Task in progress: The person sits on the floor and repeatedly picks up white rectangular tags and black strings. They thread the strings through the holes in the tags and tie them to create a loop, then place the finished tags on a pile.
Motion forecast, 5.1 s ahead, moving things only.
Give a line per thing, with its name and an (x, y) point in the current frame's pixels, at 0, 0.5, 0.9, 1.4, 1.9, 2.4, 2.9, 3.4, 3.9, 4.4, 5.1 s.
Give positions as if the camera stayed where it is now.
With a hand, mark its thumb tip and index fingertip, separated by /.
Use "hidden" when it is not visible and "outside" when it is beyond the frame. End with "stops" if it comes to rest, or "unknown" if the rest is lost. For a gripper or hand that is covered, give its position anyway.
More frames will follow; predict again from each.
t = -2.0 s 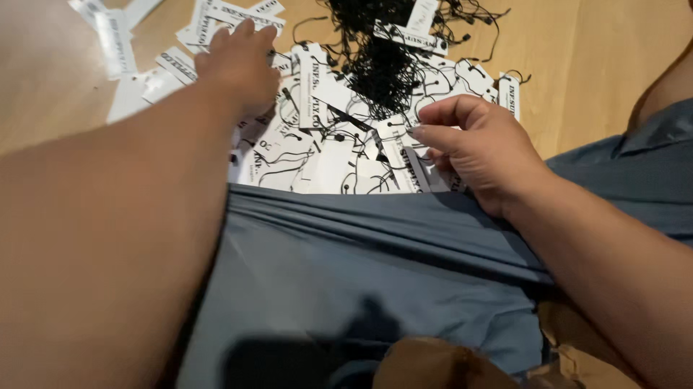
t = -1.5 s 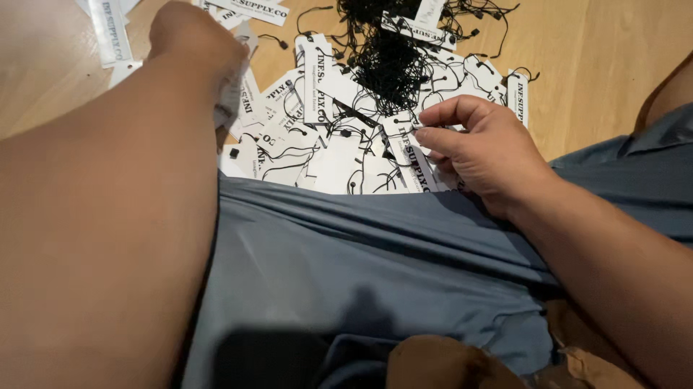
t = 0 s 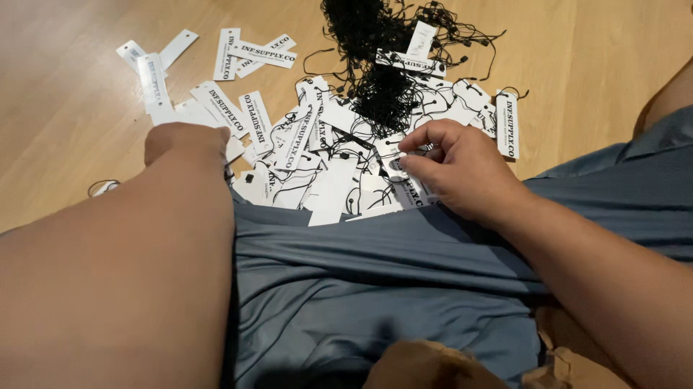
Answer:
white rectangular printed tag: hidden (150, 69) (303, 56) (394, 145) (420, 134) (433, 130) (443, 133) (414, 200) (416, 197) (414, 184) (408, 210)
white rectangular printed tag: hidden hidden hidden hidden hidden hidden hidden (395, 229) (399, 195) (395, 185) (395, 177)
black string with plastic clasp: hidden hidden (483, 79) (462, 45) (458, 82) (454, 117) hidden hidden hidden hidden hidden
left hand: (177, 127)/(175, 133) (166, 105)/(172, 102) (287, 70)/(301, 78) (384, 164)/(404, 143) (400, 161)/(417, 141) (425, 150)/(413, 159) (428, 155)/(417, 166) (440, 139)/(442, 160) (448, 147)/(435, 156) (442, 138)/(403, 140) (455, 176)/(437, 162)
right hand: (413, 165)/(405, 155) (479, 90)/(480, 87) (483, 75)/(492, 73) (451, 94)/(449, 102) (454, 117)/(456, 126) (454, 116)/(477, 102) (458, 118)/(471, 96) (438, 161)/(444, 179) (451, 152)/(453, 164) (452, 144)/(466, 150) (444, 151)/(456, 161)

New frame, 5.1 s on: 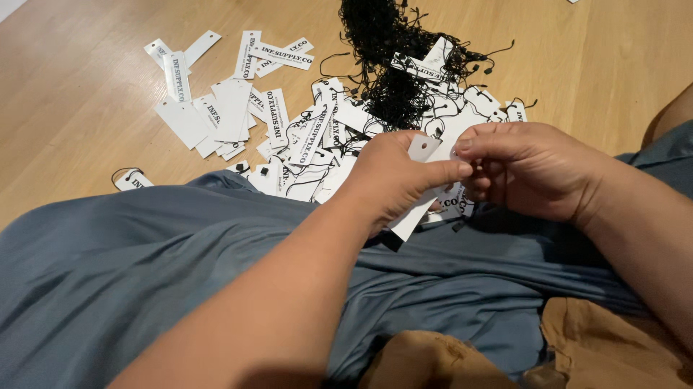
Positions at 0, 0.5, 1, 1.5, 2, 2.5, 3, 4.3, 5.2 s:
white rectangular printed tag: (420, 205) (423, 179) (441, 193) (428, 179) (428, 175) (426, 189) (423, 201) (417, 184) (387, 156)
white rectangular printed tag: (409, 173) (399, 166) (405, 193) (400, 187) (398, 181) (405, 184) (398, 199) (396, 168) (389, 204)
black string with plastic clasp: hidden hidden hidden (447, 131) (442, 139) hidden hidden (441, 148) (390, 117)
left hand: (467, 173)/(450, 160) (451, 130)/(441, 134) (462, 157)/(449, 148) (416, 154)/(412, 150) (429, 146)/(429, 144) (436, 154)/(439, 143) (452, 137)/(452, 158) (447, 118)/(443, 124) (389, 128)/(395, 136)
right hand: (457, 151)/(468, 161) (459, 145)/(468, 141) (472, 137)/(474, 130) (467, 124)/(474, 128) (450, 136)/(454, 145) (442, 147)/(455, 148) (442, 167)/(458, 150) (445, 130)/(451, 147) (535, 59)/(537, 79)

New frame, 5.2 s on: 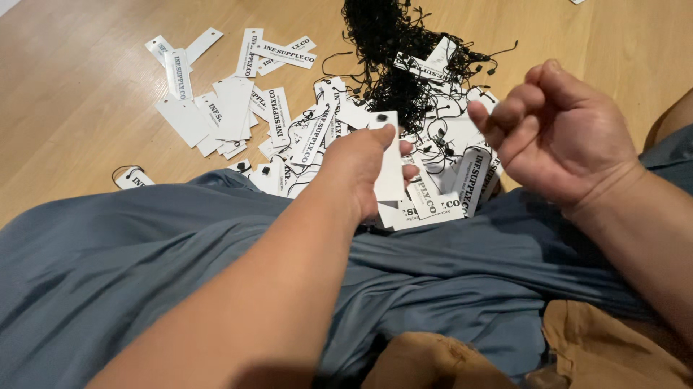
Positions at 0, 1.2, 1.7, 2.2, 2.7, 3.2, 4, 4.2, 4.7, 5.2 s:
white rectangular printed tag: (388, 157) hidden hidden (442, 152) (430, 150) (441, 184) (404, 132) (417, 135) (427, 165) (421, 163)
white rectangular printed tag: (390, 205) (392, 198) (394, 204) (399, 192) (388, 191) (396, 200) (389, 185) (397, 191) (394, 187) (391, 185)
black string with plastic clasp: (392, 118) (434, 129) (418, 146) (452, 110) (448, 126) (460, 175) (423, 122) (435, 125) (438, 129) (442, 133)
left hand: (391, 129)/(396, 137) (427, 95)/(434, 122) (443, 131)/(429, 139) (442, 115)/(440, 124) (429, 122)/(413, 139) (463, 126)/(453, 151) (403, 98)/(402, 106) (422, 83)/(447, 101) (442, 124)/(435, 126) (436, 120)/(428, 123)
right hand: (538, 61)/(540, 82) (445, 131)/(441, 136) (427, 150)/(425, 142) (457, 125)/(466, 135) (450, 145)/(459, 152) (457, 117)/(470, 132) (438, 136)/(445, 141) (444, 135)/(451, 149) (440, 157)/(440, 151) (447, 138)/(445, 141)

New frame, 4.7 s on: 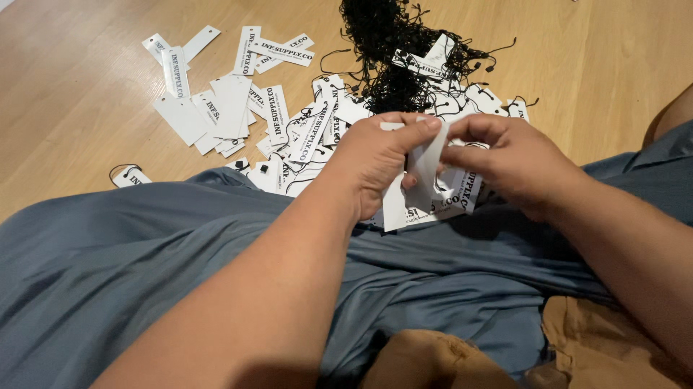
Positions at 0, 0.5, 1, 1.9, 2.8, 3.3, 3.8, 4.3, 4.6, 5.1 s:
white rectangular printed tag: (426, 162) (420, 160) (446, 157) (436, 144) (419, 163) (448, 190) (443, 152) (445, 156) (436, 149) (417, 139)
black string with plastic clasp: (437, 126) (440, 130) (460, 114) (450, 111) (434, 127) (437, 153) (453, 122) (451, 131) (443, 132) (424, 136)
left hand: (440, 120)/(434, 123) (435, 117)/(427, 120) (454, 118)/(446, 123) (441, 105)/(431, 123) (433, 140)/(420, 146) (432, 167)/(435, 137) (433, 142)/(438, 137) (458, 153)/(434, 123) (451, 155)/(433, 132) (416, 149)/(411, 139)
right hand: (439, 154)/(439, 148) (446, 135)/(444, 138) (459, 119)/(472, 130) (460, 116)/(471, 130) (442, 146)/(446, 153) (436, 139)/(443, 150) (449, 135)/(463, 144) (453, 133)/(446, 137) (445, 152)/(446, 158) (437, 158)/(438, 165)

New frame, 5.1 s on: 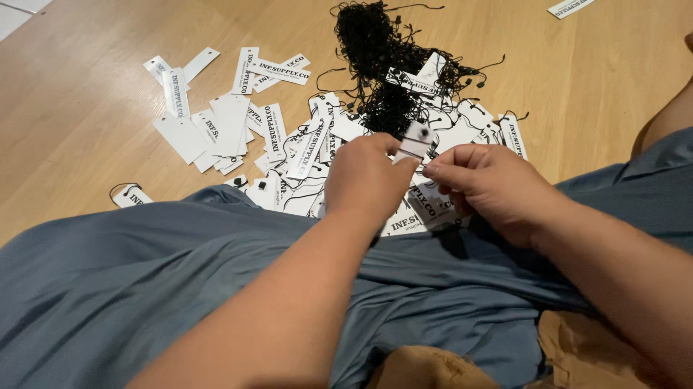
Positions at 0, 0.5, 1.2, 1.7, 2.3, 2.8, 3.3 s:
white rectangular printed tag: (409, 153) (421, 189) (430, 173) (481, 179) stops
white rectangular printed tag: hidden hidden hidden (393, 207) (389, 212) (419, 208) (409, 204)
black string with plastic clasp: (416, 151) (439, 152) (436, 147) (473, 155) (470, 160) stops
black string with plastic clasp: hidden hidden hidden hidden hidden (472, 100) (526, 82)
left hand: (409, 164)/(404, 154) (443, 158)/(443, 152) (443, 164)/(425, 146) (391, 142)/(386, 133) (408, 161)/(393, 139) (430, 175)/(431, 148) (425, 176)/(433, 162)
right hand: (430, 172)/(431, 179) (435, 155)/(438, 162) (445, 154)/(449, 164) (493, 162)/(496, 169) (515, 130)/(514, 132) (476, 94)/(484, 92) (554, 70)/(555, 71)

